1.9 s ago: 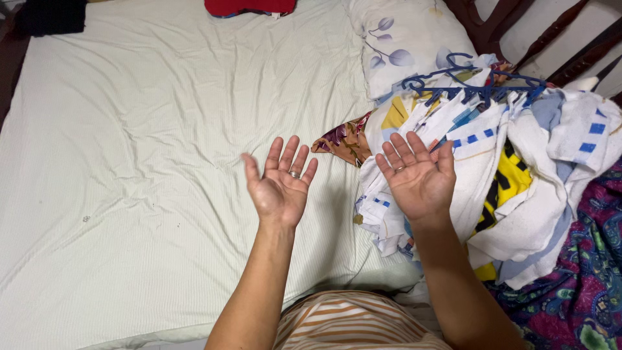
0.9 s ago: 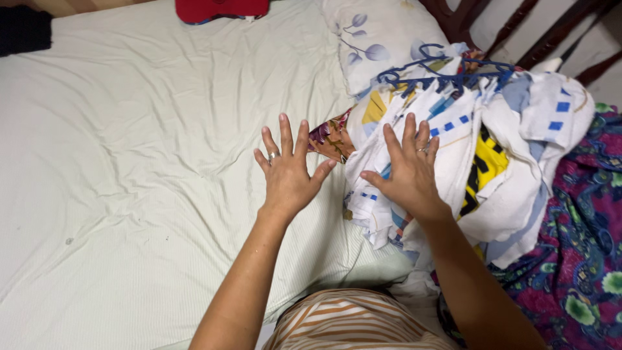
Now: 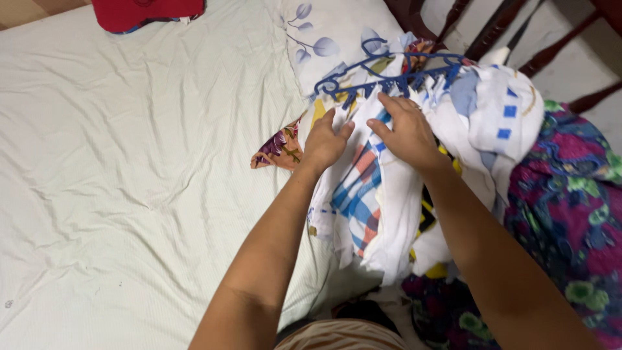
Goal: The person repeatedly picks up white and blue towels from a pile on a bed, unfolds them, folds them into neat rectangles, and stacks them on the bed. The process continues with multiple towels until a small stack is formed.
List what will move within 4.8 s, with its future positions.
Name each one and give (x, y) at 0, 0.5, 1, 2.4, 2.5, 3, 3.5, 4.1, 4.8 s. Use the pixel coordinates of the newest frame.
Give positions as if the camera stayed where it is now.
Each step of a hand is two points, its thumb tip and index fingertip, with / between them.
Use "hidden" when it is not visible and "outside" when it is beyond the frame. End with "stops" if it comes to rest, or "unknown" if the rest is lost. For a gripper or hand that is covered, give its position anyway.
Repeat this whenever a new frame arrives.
white towel with blue and gray squares: (335, 185) (342, 163) (338, 162) (248, 167) (241, 173) (220, 213) (262, 166) (208, 194) (220, 177)
blue plastic clip hanger: (391, 74) (390, 81) (391, 78) (280, 98) stops
left hand: (352, 125)/(331, 110) (348, 123)/(337, 122) (342, 117)/(342, 117) (180, 123)/(183, 126) (165, 134)/(169, 139) (217, 144)/(217, 141) (165, 242)/(168, 236) (198, 151)/(201, 146) (186, 132)/(185, 131)
right hand: (370, 124)/(382, 94) (346, 108)/(347, 91) (356, 120)/(351, 105) (288, 154)/(290, 145) (299, 146)/(301, 142) (214, 170)/(202, 141) (304, 57)/(301, 57) (217, 150)/(210, 143) (239, 176)/(236, 169)

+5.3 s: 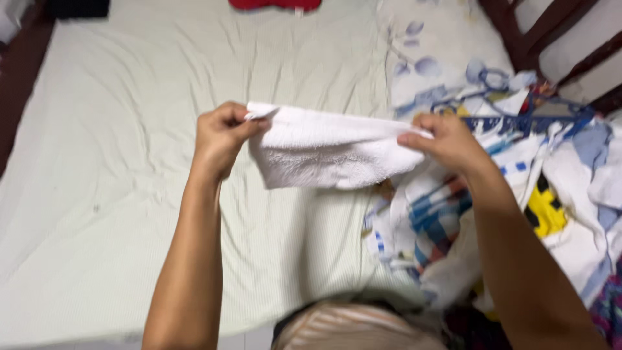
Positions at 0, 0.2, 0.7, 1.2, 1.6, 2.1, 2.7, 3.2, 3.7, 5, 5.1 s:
white towel with blue and gray squares: (332, 148) (338, 151) (330, 202) (313, 195) (312, 203) (313, 212) (316, 197) (321, 206) (320, 204) (306, 138) (304, 137)
left hand: (262, 121)/(256, 120) (268, 130)/(261, 127) (274, 195)/(275, 190) (275, 186)/(276, 182) (280, 217)/(280, 215) (292, 214)/(282, 210) (324, 227)/(333, 214) (325, 221)/(327, 216) (315, 195)/(298, 182) (308, 142)/(301, 127) (317, 147)/(313, 133)
right hand: (406, 137)/(405, 139) (410, 138)/(411, 131) (387, 188)/(386, 182) (349, 182)/(351, 178) (351, 213)/(351, 208) (337, 223)/(336, 214) (329, 198)/(323, 190) (340, 206)/(340, 201) (333, 213)/(333, 212) (317, 229)/(331, 200) (317, 229)/(331, 200)

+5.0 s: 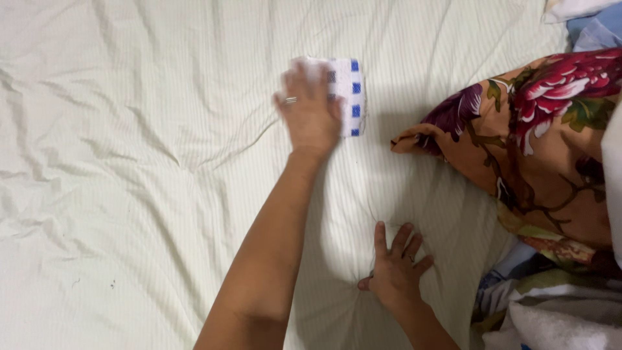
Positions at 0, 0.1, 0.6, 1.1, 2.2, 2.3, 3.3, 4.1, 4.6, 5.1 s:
left hand: (336, 103)/(320, 68) (356, 112)/(346, 80) (398, 113)/(381, 94) outside unknown
right hand: (357, 283)/(383, 222) (357, 283)/(383, 221) (369, 276)/(383, 225) unknown

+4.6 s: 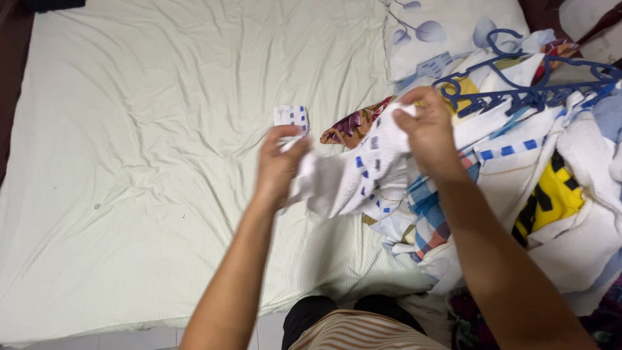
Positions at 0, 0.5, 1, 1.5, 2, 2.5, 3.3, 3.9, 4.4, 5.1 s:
white towel with blue and gray squares: (355, 173) (356, 151) (343, 175) (312, 153) (264, 185) (297, 166) (321, 178) (320, 200) (318, 208) (320, 213)
left hand: (306, 144)/(299, 133) (366, 123)/(355, 116) (357, 132)/(345, 131) (275, 120)/(266, 118) (291, 151)/(289, 148) (240, 129)/(242, 122) (259, 185)/(260, 176) (279, 193)/(279, 189) (286, 227)/(282, 223) (320, 221)/(314, 206)
right hand: (393, 115)/(401, 100) (362, 137)/(361, 114) (355, 151)/(356, 131) (365, 166)/(379, 165) (317, 176)/(312, 159) (346, 162)/(348, 155) (371, 161)/(370, 150) (359, 182)/(359, 177) (357, 218)/(357, 215) (330, 224)/(334, 204)

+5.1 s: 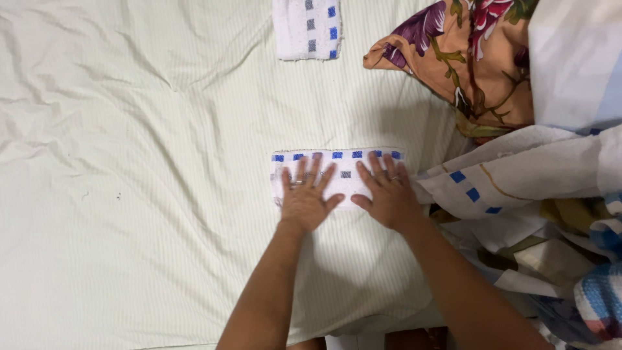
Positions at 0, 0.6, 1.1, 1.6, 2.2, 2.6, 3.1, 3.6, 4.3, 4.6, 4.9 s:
white towel with blue and gray squares: (340, 178) (345, 163) (346, 120) (339, 151) (338, 153) (332, 104) (307, 15) (306, 22) (317, 11) stops
left hand: (341, 193)/(331, 165) (327, 146)/(323, 127) (346, 148)/(397, 135) (336, 175)/(356, 151) (329, 153)/(297, 138) (319, 98)/(307, 96) (281, 17)/outside (338, 34)/(329, 7) (362, 30)/(353, 12) (511, 4)/(510, 3) outside
right hand: (356, 196)/(365, 163) (349, 159)/(354, 117) (364, 128)/(366, 110) (361, 183)/(360, 179) (359, 161)/(376, 150) (358, 119)/(378, 98) (332, 50)/(331, 24) (335, 56)/(341, 27) (369, 52)/(368, 33) (604, 32)/(606, 3) outside

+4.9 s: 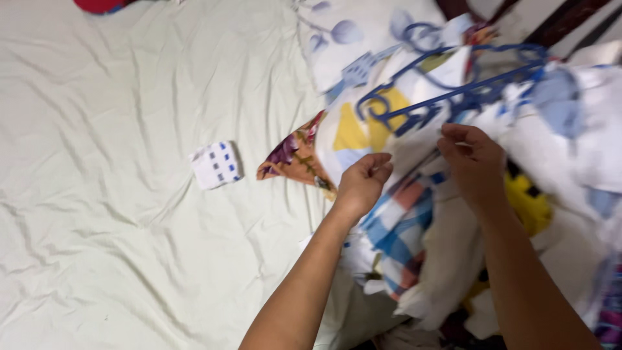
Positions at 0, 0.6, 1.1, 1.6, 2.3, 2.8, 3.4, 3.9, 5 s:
white towel with blue and gray squares: hidden (471, 142) (447, 151) (351, 220) (264, 222) (225, 229) (278, 256) (285, 257) (255, 247)
blue plastic clip hanger: (450, 83) (470, 78) (460, 80) (459, 83) (459, 83) (459, 83) hidden hidden hidden
left hand: (387, 165)/(385, 157) (474, 149)/(457, 144) (447, 151)/(435, 142) (379, 179)/(370, 165) (175, 182)/(177, 177) (133, 256)/(135, 247) (236, 250)/(231, 247) (246, 237)/(244, 232) (192, 271)/(197, 261)
right hand: (443, 142)/(447, 129) (477, 101)/(465, 106) (464, 96)/(465, 98) (378, 191)/(367, 138) (308, 136)/(317, 122) (323, 181)/(318, 172) (305, 223)/(309, 217) (296, 215)/(304, 208) (311, 225)/(308, 214)

